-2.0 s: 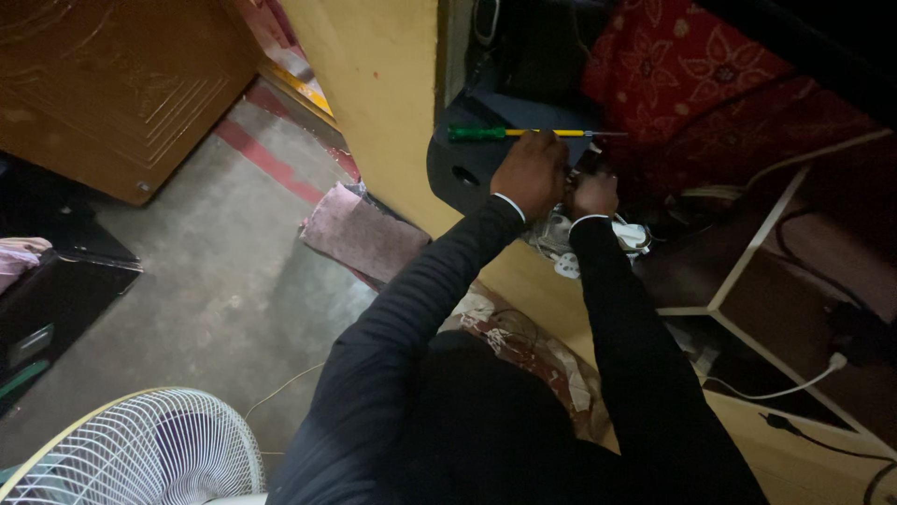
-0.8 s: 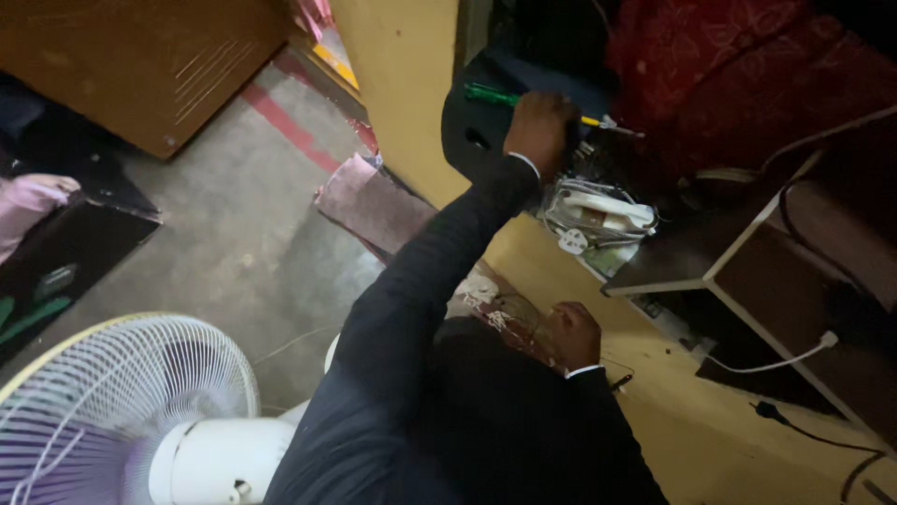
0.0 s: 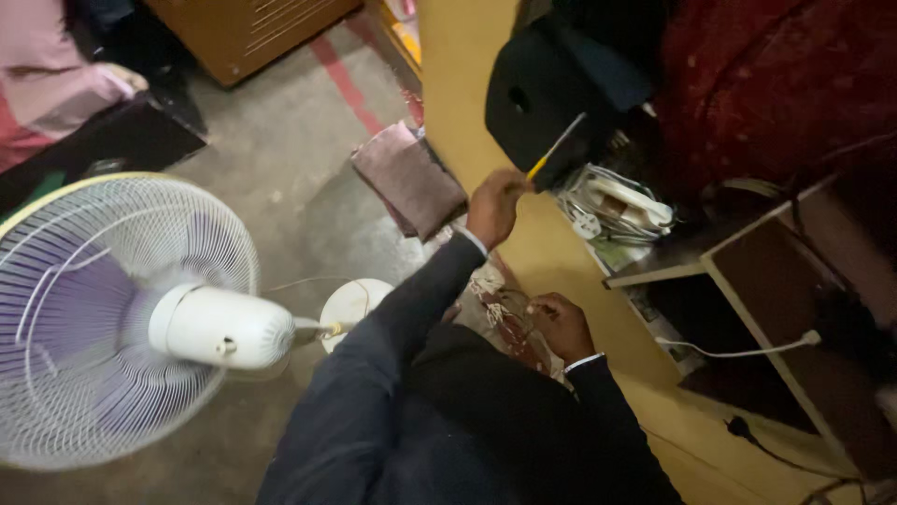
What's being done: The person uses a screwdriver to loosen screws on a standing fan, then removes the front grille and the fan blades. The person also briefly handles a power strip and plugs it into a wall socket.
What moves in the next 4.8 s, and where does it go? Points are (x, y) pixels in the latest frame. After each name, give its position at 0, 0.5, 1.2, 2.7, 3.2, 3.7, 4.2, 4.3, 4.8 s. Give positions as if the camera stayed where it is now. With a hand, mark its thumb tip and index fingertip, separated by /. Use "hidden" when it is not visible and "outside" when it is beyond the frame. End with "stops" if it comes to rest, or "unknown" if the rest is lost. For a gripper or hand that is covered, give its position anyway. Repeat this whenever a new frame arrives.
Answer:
yellow screwdriver with green handle: (535, 170) (458, 267) (402, 322) (363, 361) (369, 360) (370, 360) (364, 361) stops
left hand: (518, 187)/(526, 186) (458, 268)/(458, 265) (343, 340)/(345, 326) (262, 361)/(276, 337) stops
right hand: (533, 312)/(532, 306) (482, 335)/(478, 310) (442, 347)/(431, 330) (404, 383)/(403, 363) (409, 383)/(408, 369) (410, 389)/(412, 357) (405, 387)/(411, 361) (409, 376)/(411, 360) (402, 378)/(400, 359)

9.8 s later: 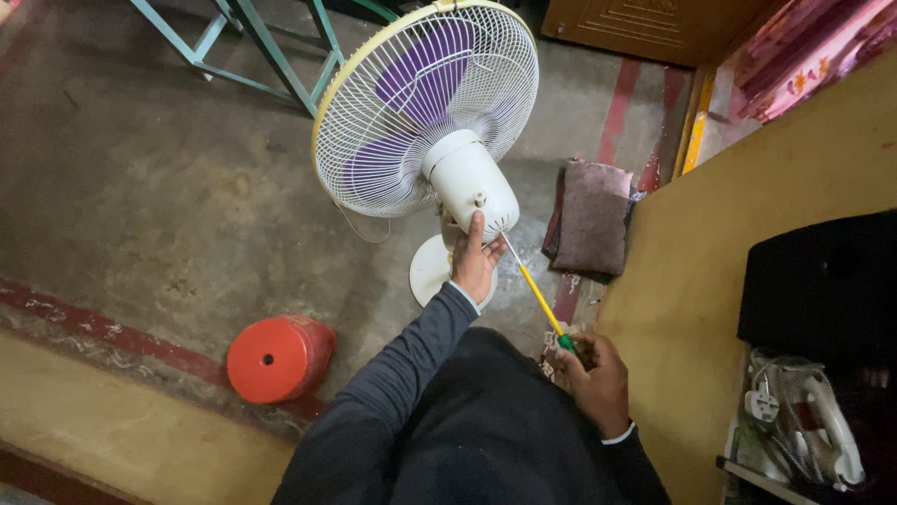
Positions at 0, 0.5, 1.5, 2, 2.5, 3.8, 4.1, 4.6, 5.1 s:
yellow screwdriver with green handle: (542, 300) (544, 303) (552, 297) (491, 256) (430, 231) (418, 192) (395, 139) (375, 110) (393, 102)
left hand: (475, 217)/(490, 216) (478, 218)/(491, 219) (483, 216)/(490, 215) (458, 227)/(460, 225) (352, 193)/(358, 190) (313, 126)/(304, 117) (307, 127)/(306, 119) (306, 103)/(308, 106) (328, 52)/(329, 56)
right hand: (561, 349)/(575, 335) (560, 350)/(573, 333) (575, 350)/(587, 340) (518, 302)/(525, 294) (457, 274)/(466, 265) (436, 238)/(446, 229) (399, 186)/(408, 180) (370, 154)/(384, 150) (386, 141)/(398, 136)

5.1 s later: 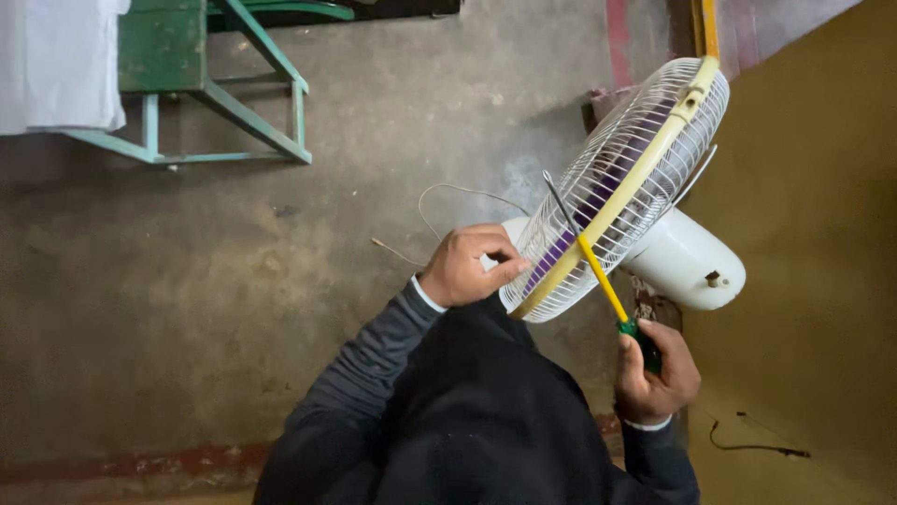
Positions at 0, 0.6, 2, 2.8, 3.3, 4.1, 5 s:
yellow screwdriver with green handle: (600, 275) (613, 293) (394, 347) (389, 356) (386, 362) (434, 383) (424, 356)
white standing fan with purple blades: (634, 213) (634, 213) (591, 164) (626, 134) (626, 134) (626, 134) (616, 167)
left hand: (522, 267)/(513, 263) (527, 212)/(539, 169) (475, 225)/(500, 218) (326, 225)/(310, 251) (424, 241)/(437, 254) (477, 251)/(527, 237) (515, 256)/(578, 229)
right hand: (629, 336)/(647, 327) (603, 364)/(615, 375) (418, 315)/(430, 318) (370, 305)/(372, 296) (395, 281)/(436, 288) (480, 276)/(504, 276) (503, 277)/(524, 281)

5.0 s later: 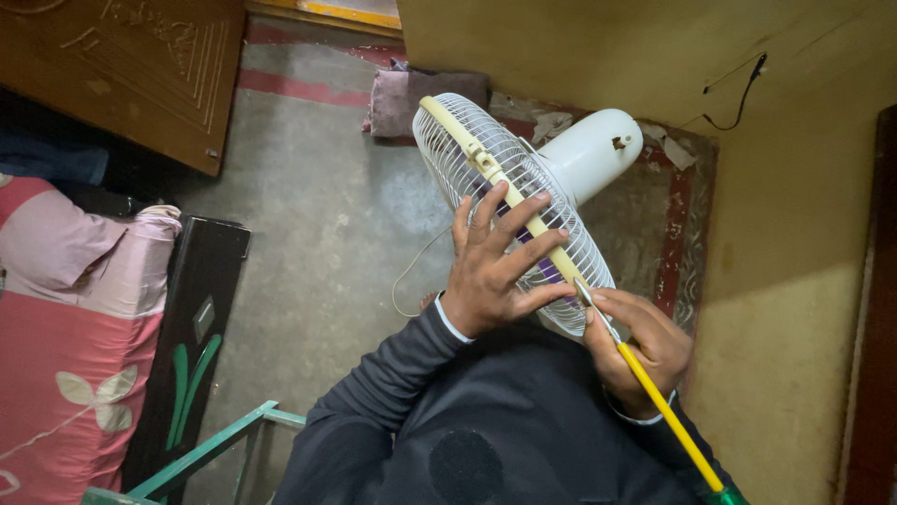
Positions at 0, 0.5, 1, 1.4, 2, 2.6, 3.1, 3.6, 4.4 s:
yellow screwdriver with green handle: (664, 411) (669, 412) (667, 409) (656, 406) (562, 307) (620, 280) (591, 297) (587, 302) (597, 311)
white standing fan with purple blades: (530, 205) (532, 203) (530, 203) (525, 196) (525, 199) (525, 218) (513, 220) (503, 216) (493, 209)
left hand: (572, 294)/(564, 236) (575, 296)/(565, 237) (574, 293)/(565, 233) (575, 306)/(597, 282) (471, 203)/(479, 199) (494, 205)/(458, 151) (491, 208)/(470, 163) (481, 205)/(457, 166) (482, 214)/(455, 173)
right hand: (592, 311)/(600, 294) (595, 312)/(603, 296) (592, 308)/(601, 295) (577, 315)/(586, 295) (645, 381)/(636, 326) (668, 347)/(682, 327) (648, 374)/(666, 356) (644, 381)/(672, 370) (662, 397)/(678, 379)

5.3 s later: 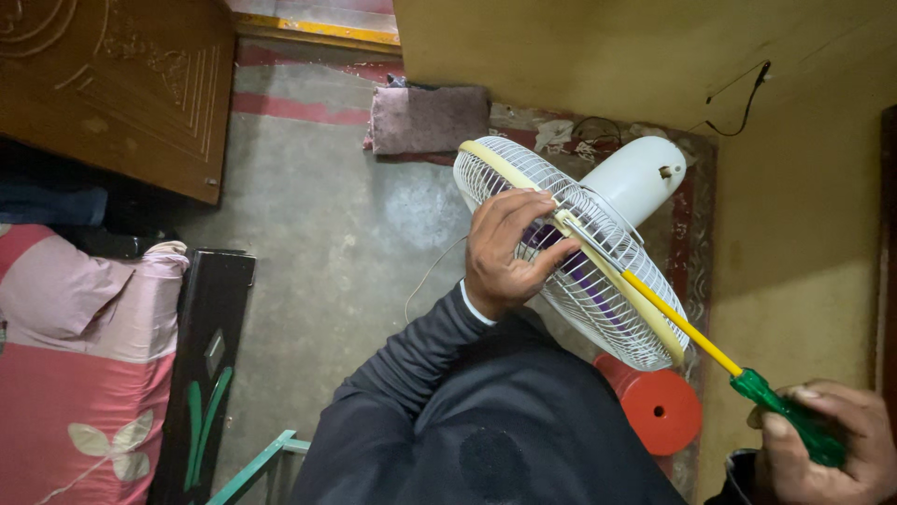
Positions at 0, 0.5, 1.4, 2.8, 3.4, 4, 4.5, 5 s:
yellow screwdriver with green handle: (692, 334) (694, 334) (686, 328) (677, 328) (679, 328) (670, 325) (688, 327) (692, 334)
right hand: (777, 410)/(807, 408) (778, 409)/(808, 411) (770, 402)/(803, 399) (748, 388)/(761, 372) (742, 386)/(755, 375) (723, 386)/(743, 374) (747, 397)/(794, 400) (788, 419)/(800, 414)

